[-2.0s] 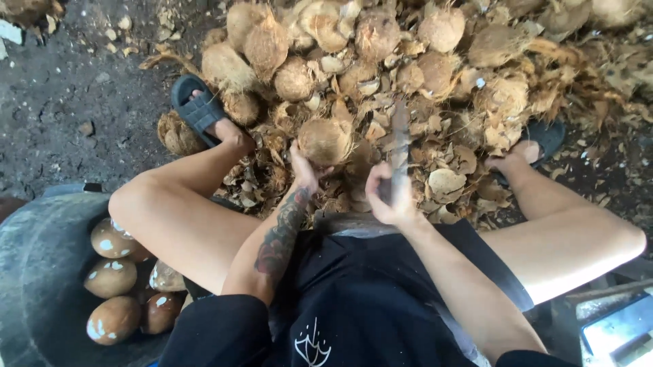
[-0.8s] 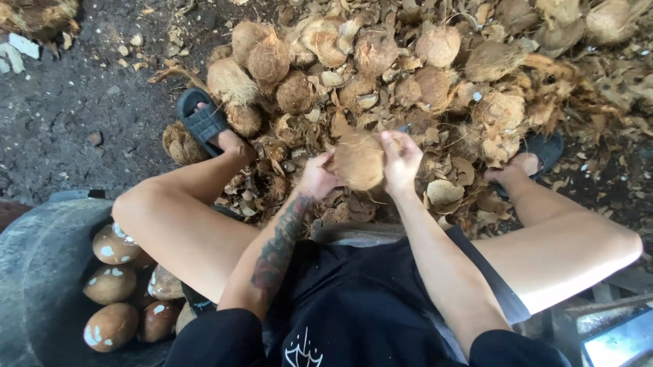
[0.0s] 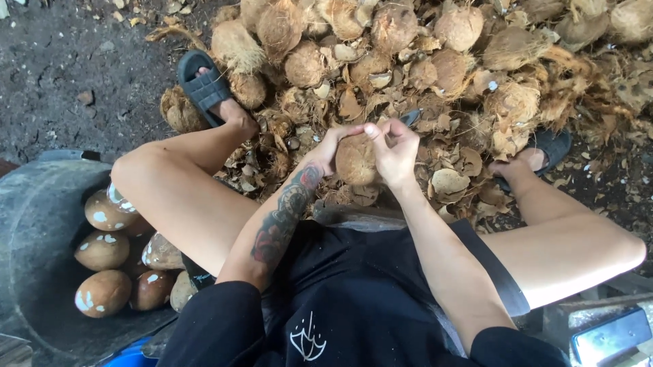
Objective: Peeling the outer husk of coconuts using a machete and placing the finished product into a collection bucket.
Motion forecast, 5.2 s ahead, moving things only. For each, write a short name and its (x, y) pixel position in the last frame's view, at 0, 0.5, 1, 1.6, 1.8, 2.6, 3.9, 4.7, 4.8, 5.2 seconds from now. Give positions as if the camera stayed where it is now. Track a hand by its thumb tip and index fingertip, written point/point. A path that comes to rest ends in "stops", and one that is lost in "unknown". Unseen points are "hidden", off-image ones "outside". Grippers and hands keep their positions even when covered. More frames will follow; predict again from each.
brown coconut: (357, 159) (359, 146) (384, 156) (378, 150) (374, 163) (374, 160) (356, 141) (359, 140) (359, 143) (365, 150)
tuft of coconut husk fiber: hidden (397, 128) (428, 101) (397, 78) (408, 89) (568, 76) (390, 107) (390, 95) (381, 100) (408, 96)
left hand: (367, 127)/(375, 134) (353, 112)/(375, 113) (375, 156)/(405, 127) (378, 149)/(381, 124) (385, 165)/(384, 136) (364, 147)/(386, 139) (349, 110)/(363, 125) (343, 117)/(368, 119) (343, 121)/(369, 125) (350, 124)/(373, 127)
right hand: (364, 124)/(374, 141) (440, 67)/(418, 105) (491, 62)/(450, 98) (391, 102)/(394, 126) (399, 113)/(386, 128) (560, 112)/(581, 95) (376, 140)/(380, 131) (374, 136)/(385, 125) (382, 129)/(390, 134) (397, 128)/(402, 136)

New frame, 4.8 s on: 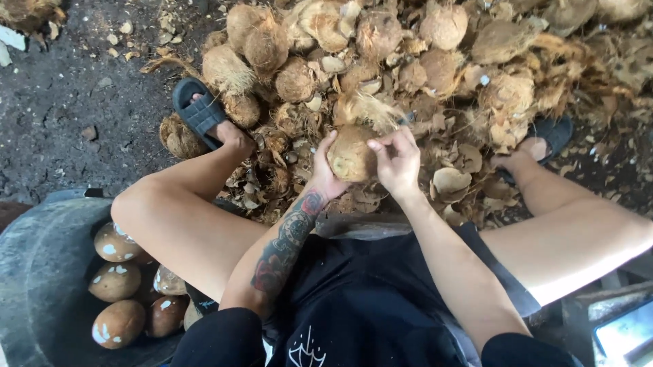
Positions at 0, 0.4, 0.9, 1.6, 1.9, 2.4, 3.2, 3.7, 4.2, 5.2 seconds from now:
tuft of coconut husk fiber: (369, 110) (399, 102) (402, 105) (473, 100) (386, 118) (377, 122) (393, 136) (388, 124) (393, 117) (611, 51)
left hand: (335, 134)/(361, 135) (341, 136)/(366, 136) (346, 138)/(366, 135) (329, 126)/(356, 128) (330, 125)/(343, 136) (345, 127)/(331, 142) (348, 130)/(363, 137) (345, 131)/(352, 141) (345, 125)/(364, 133) (327, 140)/(342, 152)
right hand: (373, 139)/(382, 142) (387, 138)/(393, 145) (381, 143)/(384, 147) (438, 124)/(435, 130) (355, 162)/(365, 145) (360, 166)/(361, 157) (377, 166)/(373, 157) (373, 154)/(372, 151) (373, 145)/(380, 136) (555, 79)/(569, 68)

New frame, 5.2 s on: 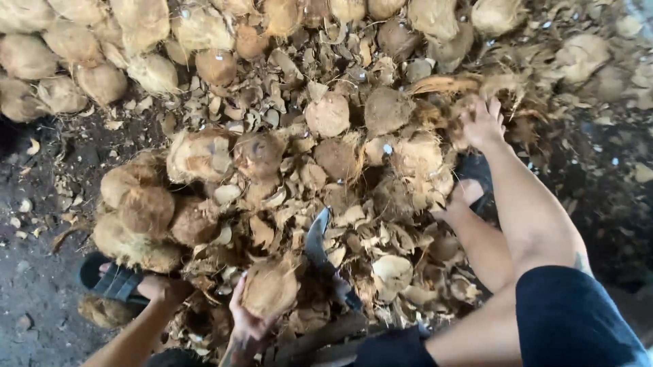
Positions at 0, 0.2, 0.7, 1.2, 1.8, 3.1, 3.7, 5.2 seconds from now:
brown coconut: (270, 287) (265, 292) (253, 295) (223, 315) (246, 304) (237, 308) (232, 307) (284, 335)
curved machete: (320, 255) (320, 255) (320, 255) (310, 253) outside outside outside outside
tuft of coconut husk fiber: (492, 94) (484, 98) (480, 111) hidden hidden hidden hidden hidden
left hand: (241, 275)/(267, 270) (235, 278)/(260, 275) (228, 283)/(262, 275) (178, 306)/(222, 284) (211, 299)/(241, 280) (202, 297)/(233, 274) (196, 298)/(230, 275) (278, 326)/(270, 293)
right hand: (457, 118)/(467, 101) (451, 126)/(459, 111) (353, 241)/(357, 239) (326, 281)/(335, 264) outside outside outside outside

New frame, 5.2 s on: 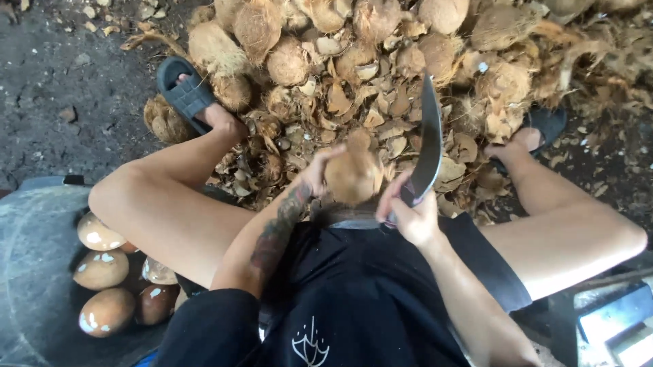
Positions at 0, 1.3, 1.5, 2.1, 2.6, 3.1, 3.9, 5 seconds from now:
brown coconut: (353, 175) (330, 136) (327, 136) (328, 137) (329, 133) (330, 139) (328, 132) (319, 129)
curved machete: (428, 148) (401, 194) (369, 167) (365, 159) (382, 147) (362, 169) (349, 154) (455, 203)
left hand: (357, 161)/(350, 139) (305, 105)/(328, 112) (304, 104)/(328, 109) (307, 108)/(330, 115) (306, 106)/(329, 106) (321, 110)/(335, 114) (319, 105)/(325, 115) (300, 100)/(317, 107)
right hand: (388, 192)/(387, 194) (370, 203)/(370, 184) (372, 204)/(375, 205) (373, 210)/(373, 211) (382, 193)/(384, 197) (366, 202)/(368, 205) (365, 189)/(367, 190) (370, 200)/(374, 201)

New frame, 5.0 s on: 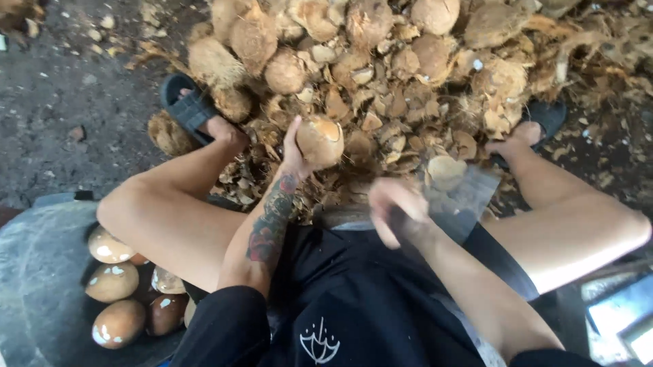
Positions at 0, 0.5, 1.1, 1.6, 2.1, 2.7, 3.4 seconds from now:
curved machete: (454, 206) (501, 214) (470, 210) (456, 209) (507, 166) (521, 164) (528, 286)
left hand: (299, 115)/(316, 120) (303, 113)/(316, 120) (302, 120)/(317, 123) (306, 119)/(319, 124) (310, 122)/(321, 120) (307, 124)/(317, 126) (298, 129)/(317, 131)
right hand: (371, 207)/(375, 208) (377, 203)/(382, 211) (370, 205)/(374, 210) (372, 203)/(377, 199) (390, 208)/(398, 218) (381, 200)/(389, 217) (393, 221)/(407, 232)

